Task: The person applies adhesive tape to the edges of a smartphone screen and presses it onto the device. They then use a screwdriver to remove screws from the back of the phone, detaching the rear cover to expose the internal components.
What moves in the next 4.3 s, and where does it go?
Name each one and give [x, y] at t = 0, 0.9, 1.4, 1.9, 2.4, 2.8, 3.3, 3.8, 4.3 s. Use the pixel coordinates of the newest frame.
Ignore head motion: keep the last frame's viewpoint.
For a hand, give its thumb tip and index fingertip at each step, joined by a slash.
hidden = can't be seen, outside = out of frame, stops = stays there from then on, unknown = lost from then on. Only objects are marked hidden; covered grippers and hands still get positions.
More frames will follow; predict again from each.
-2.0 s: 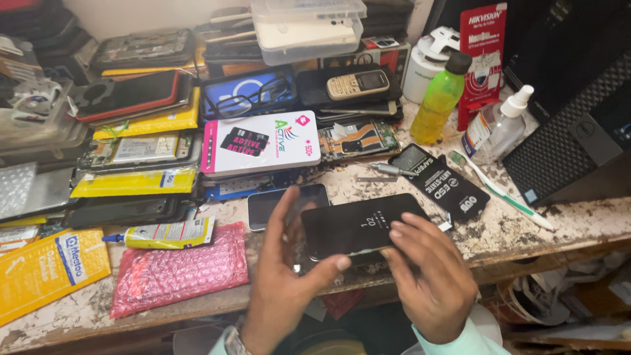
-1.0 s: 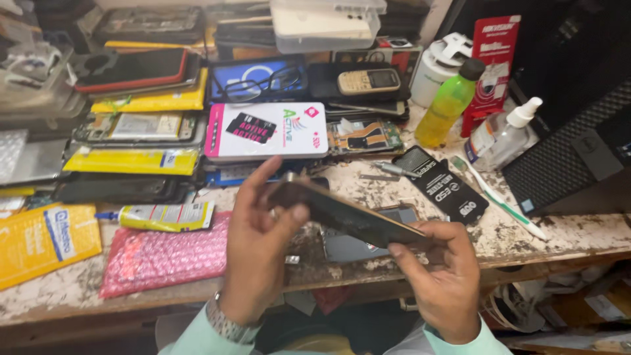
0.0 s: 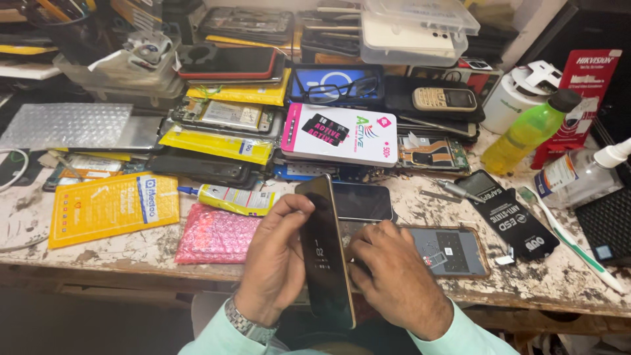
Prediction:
black smartphone: [325, 251] [393, 249] [414, 244] [422, 238] stops
small piece of adhesive tape: hidden [480, 255] [493, 269] [489, 262] [456, 262] [434, 272] [427, 263] [426, 269] [423, 273]
left hand: [300, 214]/[303, 206] [400, 214]/[406, 207] [438, 232]/[429, 199] [473, 262]/[461, 254] [450, 271]/[440, 261] [373, 246]/[366, 244] [368, 233]/[359, 228] [412, 269]/[409, 265] [412, 276]/[404, 266]
right hand: [349, 271]/[351, 258] [481, 261]/[480, 250] [489, 277]/[490, 266] [477, 275]/[481, 262] [450, 273]/[451, 263] [435, 271]/[441, 264] [429, 272]/[430, 262] [425, 277]/[423, 264] [421, 278]/[425, 258]

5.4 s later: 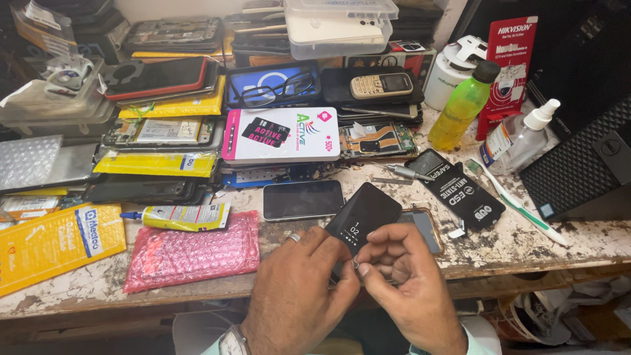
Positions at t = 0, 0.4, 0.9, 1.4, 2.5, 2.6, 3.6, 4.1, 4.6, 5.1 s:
left hand: [351, 272]/[340, 260] [351, 274]/[340, 262] [352, 273]/[343, 262] [351, 269]/[340, 265] [350, 279]/[339, 270] [350, 279]/[339, 270] [358, 275]/[356, 262] stops
right hand: [362, 269]/[372, 238] [362, 269]/[372, 240] [362, 268]/[374, 248] [362, 274]/[356, 267] [364, 272]/[363, 271] [364, 273]/[363, 271] [369, 270]/[375, 263] stops

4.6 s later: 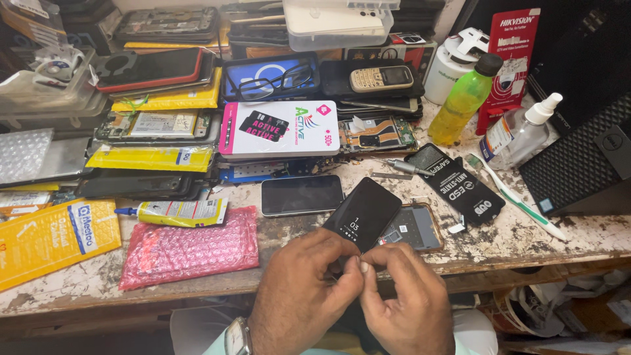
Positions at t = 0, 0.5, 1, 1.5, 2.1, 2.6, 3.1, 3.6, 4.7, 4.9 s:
left hand: [357, 266]/[354, 257] [357, 265]/[354, 258] [357, 266]/[356, 259] [359, 270]/[356, 262] [356, 273]/[359, 262] [355, 272]/[353, 268] [355, 272]/[352, 267] [358, 275]/[350, 263] [355, 272]/[346, 273] [356, 271]/[348, 274]

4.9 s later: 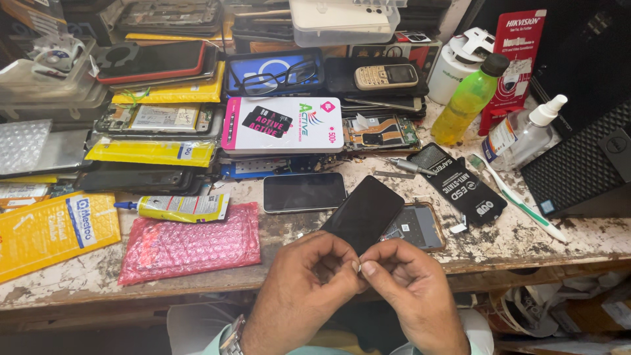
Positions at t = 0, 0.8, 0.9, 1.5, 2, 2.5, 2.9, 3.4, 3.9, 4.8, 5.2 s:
left hand: [361, 269]/[351, 272] [356, 271]/[346, 268] [353, 271]/[345, 266] [358, 269]/[350, 263] [360, 275]/[349, 272] [354, 275]/[344, 270] [356, 280]/[344, 275] [358, 279]/[346, 276] [352, 280]/[339, 275] [357, 266]/[357, 264] [350, 264]/[352, 267]
right hand: [369, 268]/[365, 261] [365, 268]/[362, 260] [364, 265]/[368, 252] [363, 271]/[369, 261] [367, 276]/[371, 270] [361, 272]/[365, 265] [365, 279]/[367, 269] [364, 274]/[369, 273] [360, 277]/[362, 269] [371, 264]/[375, 257] [362, 271]/[363, 251]

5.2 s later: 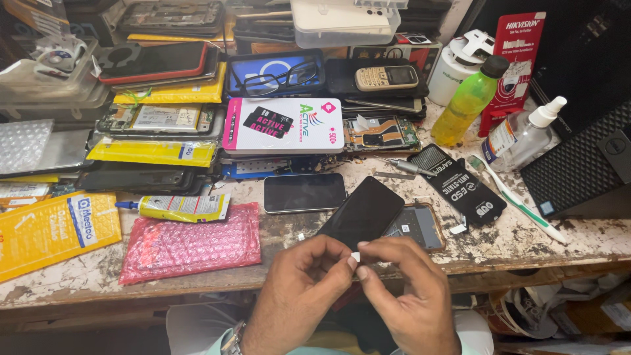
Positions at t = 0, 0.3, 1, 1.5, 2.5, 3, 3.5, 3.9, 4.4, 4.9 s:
small piece of adhesive tape: [355, 256] [359, 263] [368, 266] [363, 264] [364, 268] [364, 264] [357, 270] [356, 269] [351, 270] [350, 274]
left hand: [351, 263]/[352, 266] [350, 269]/[355, 273] [357, 272]/[359, 267] [353, 270]/[353, 263] [354, 289]/[360, 267] [357, 281]/[357, 265] [353, 278]/[347, 268] [351, 278]/[345, 272] [343, 275]/[340, 272] [343, 273]/[345, 271]
right hand: [363, 271]/[364, 250] [365, 272]/[360, 258] [372, 274]/[377, 263] [370, 274]/[374, 265] [368, 278]/[366, 276] [371, 272]/[375, 268] [362, 274]/[368, 269] [363, 272]/[364, 265] [358, 271]/[361, 266] [352, 274]/[356, 268]

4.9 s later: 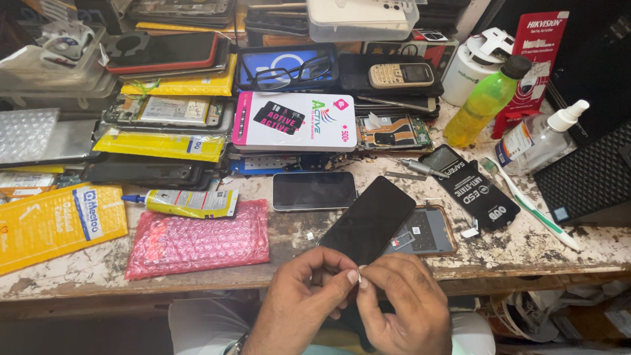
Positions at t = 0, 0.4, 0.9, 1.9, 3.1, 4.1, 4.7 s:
black smartphone: [366, 224] [366, 224] [366, 224] [366, 224] [381, 217] [374, 220] [383, 237]
left hand: [352, 275]/[353, 272] [348, 273]/[351, 270] [350, 279]/[350, 271] [348, 273]/[347, 269] [395, 256]/[366, 186] [384, 248]/[363, 190] [391, 276]/[369, 206]
right hand: [361, 276]/[366, 270] [358, 277]/[364, 270] [360, 276]/[368, 275] [363, 275]/[367, 271] [429, 277]/[432, 274] [436, 250]/[438, 245] [417, 249]/[427, 243]

